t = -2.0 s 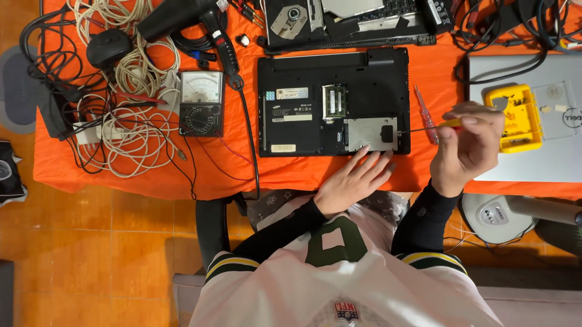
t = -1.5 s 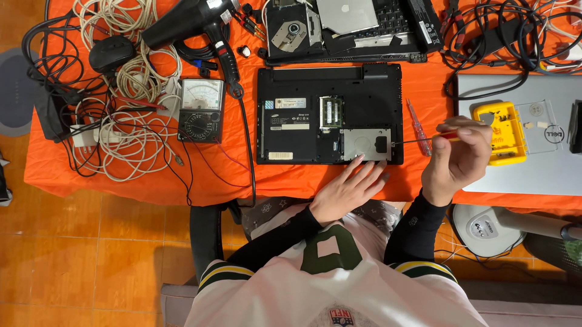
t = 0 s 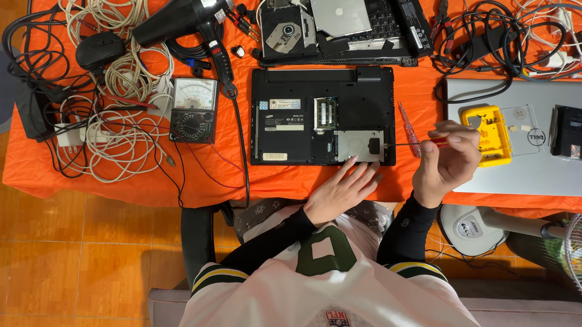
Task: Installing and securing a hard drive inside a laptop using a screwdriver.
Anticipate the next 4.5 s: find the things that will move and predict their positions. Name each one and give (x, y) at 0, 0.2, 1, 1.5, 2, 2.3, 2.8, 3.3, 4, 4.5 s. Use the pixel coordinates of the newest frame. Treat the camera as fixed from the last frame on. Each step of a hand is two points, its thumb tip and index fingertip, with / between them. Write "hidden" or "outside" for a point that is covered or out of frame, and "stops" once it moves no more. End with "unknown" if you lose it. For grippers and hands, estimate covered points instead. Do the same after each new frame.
yellow and red handled screwdriver: (435, 141) (433, 139) (433, 132) (427, 136) (427, 134) (428, 134) (431, 130) stops
right hand: (425, 142)/(452, 137) (439, 142)/(454, 130) (434, 135)/(450, 129) (428, 136)/(438, 129) (431, 134)/(442, 127) (419, 137)/(444, 132) (418, 134)/(441, 125) (421, 132)/(443, 122) (436, 126)/(447, 117) (423, 125)/(440, 119)

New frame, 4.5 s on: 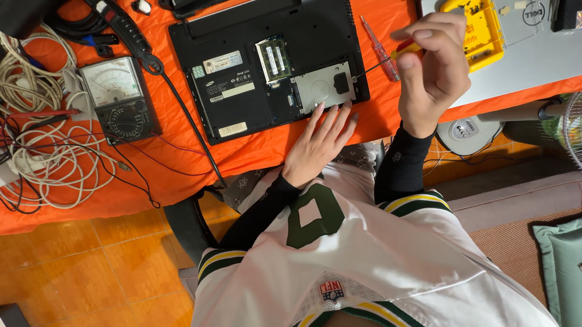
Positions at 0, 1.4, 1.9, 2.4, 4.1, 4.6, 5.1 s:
yellow and red handled screwdriver: (402, 52) outside outside outside hidden hidden (472, 8)
left hand: (336, 139)/(350, 115) (335, 124)/(357, 105) (341, 124)/(354, 111) (337, 132)/(352, 125) (342, 127)/(356, 115) (335, 121)/(353, 107) (336, 123)/(352, 100)
right hand: (392, 51)/(414, 36) outside unknown

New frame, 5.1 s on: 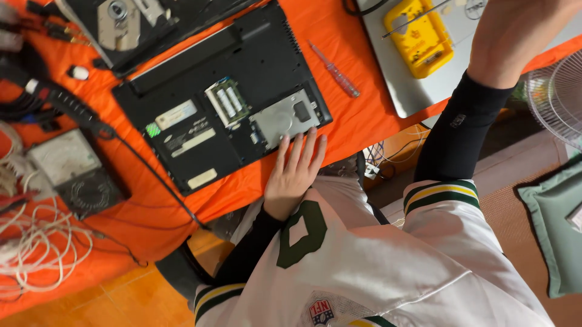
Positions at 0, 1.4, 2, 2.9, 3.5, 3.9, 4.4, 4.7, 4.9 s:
yellow and red handled screwdriver: (423, 15) (324, 15) (361, 4) outside (262, 4) (252, 13) (249, 15) (248, 19) (251, 25)
left hand: (310, 156)/(321, 134) (313, 141)/(318, 118) (311, 141)/(319, 115) (314, 137)/(320, 114) stops
right hand: outside (342, 5)/outside outside outside outside/(272, 3) outside/(256, 11) outside/(252, 11) (254, 4)/(247, 9) (255, 19)/(252, 16)

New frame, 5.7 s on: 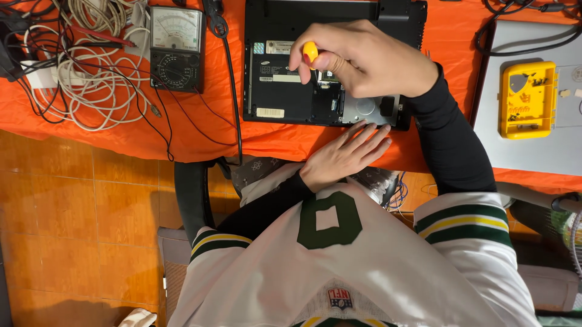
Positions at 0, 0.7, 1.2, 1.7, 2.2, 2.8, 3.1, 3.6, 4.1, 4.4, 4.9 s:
yellow and red handled screwdriver: (310, 53) (333, 69) (337, 60) (354, 48) (357, 38) (357, 40) (358, 38) (362, 37) (360, 38) (364, 34) (363, 33)
left hand: (366, 155)/(386, 137) (371, 150)/(396, 132) (365, 144)/(400, 127) (366, 140)/(404, 123) (366, 136)/(407, 122) stops
right hand: (310, 60)/(297, 58) (332, 77)/(312, 65) (335, 67)/(315, 55) (348, 66)/(329, 45) (352, 52)/(335, 30) (353, 54)/(333, 36) (350, 55)/(334, 36) (353, 53)/(337, 34) (356, 46)/(338, 32) (368, 39)/(343, 22) (367, 38)/(338, 18)

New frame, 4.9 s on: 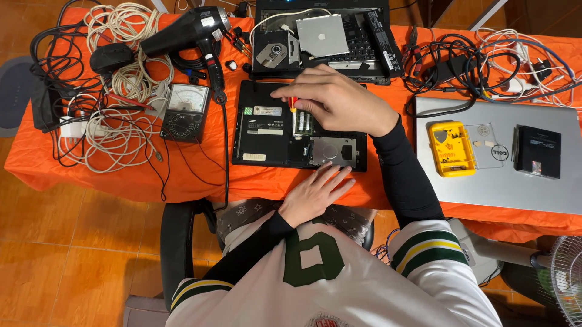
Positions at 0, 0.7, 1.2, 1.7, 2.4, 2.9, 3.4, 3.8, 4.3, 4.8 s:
yellow and red handled screwdriver: (293, 104) (292, 103) (291, 106) (289, 110) (288, 110) (288, 111) (288, 110) (284, 112) (289, 115) (290, 113)
right hand: (297, 107)/(277, 95) (290, 112)/(278, 101) (290, 113)/(279, 103) (286, 121)/(278, 108) (287, 119)/(278, 108) (286, 120)/(281, 112) (285, 123)/(282, 115) (285, 127)/(277, 115) (290, 124)/(280, 117) (289, 127)/(283, 119)

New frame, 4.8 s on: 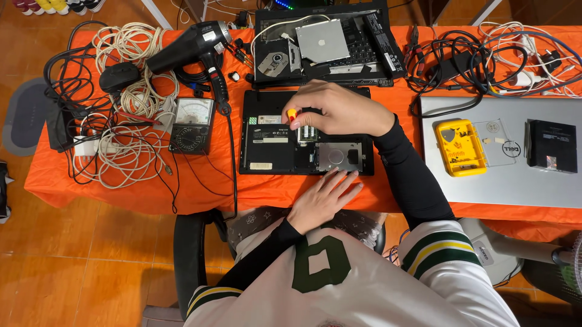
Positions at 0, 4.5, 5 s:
left hand: (334, 200)/(359, 182) (323, 218)/(340, 219) (326, 216)/(346, 214)

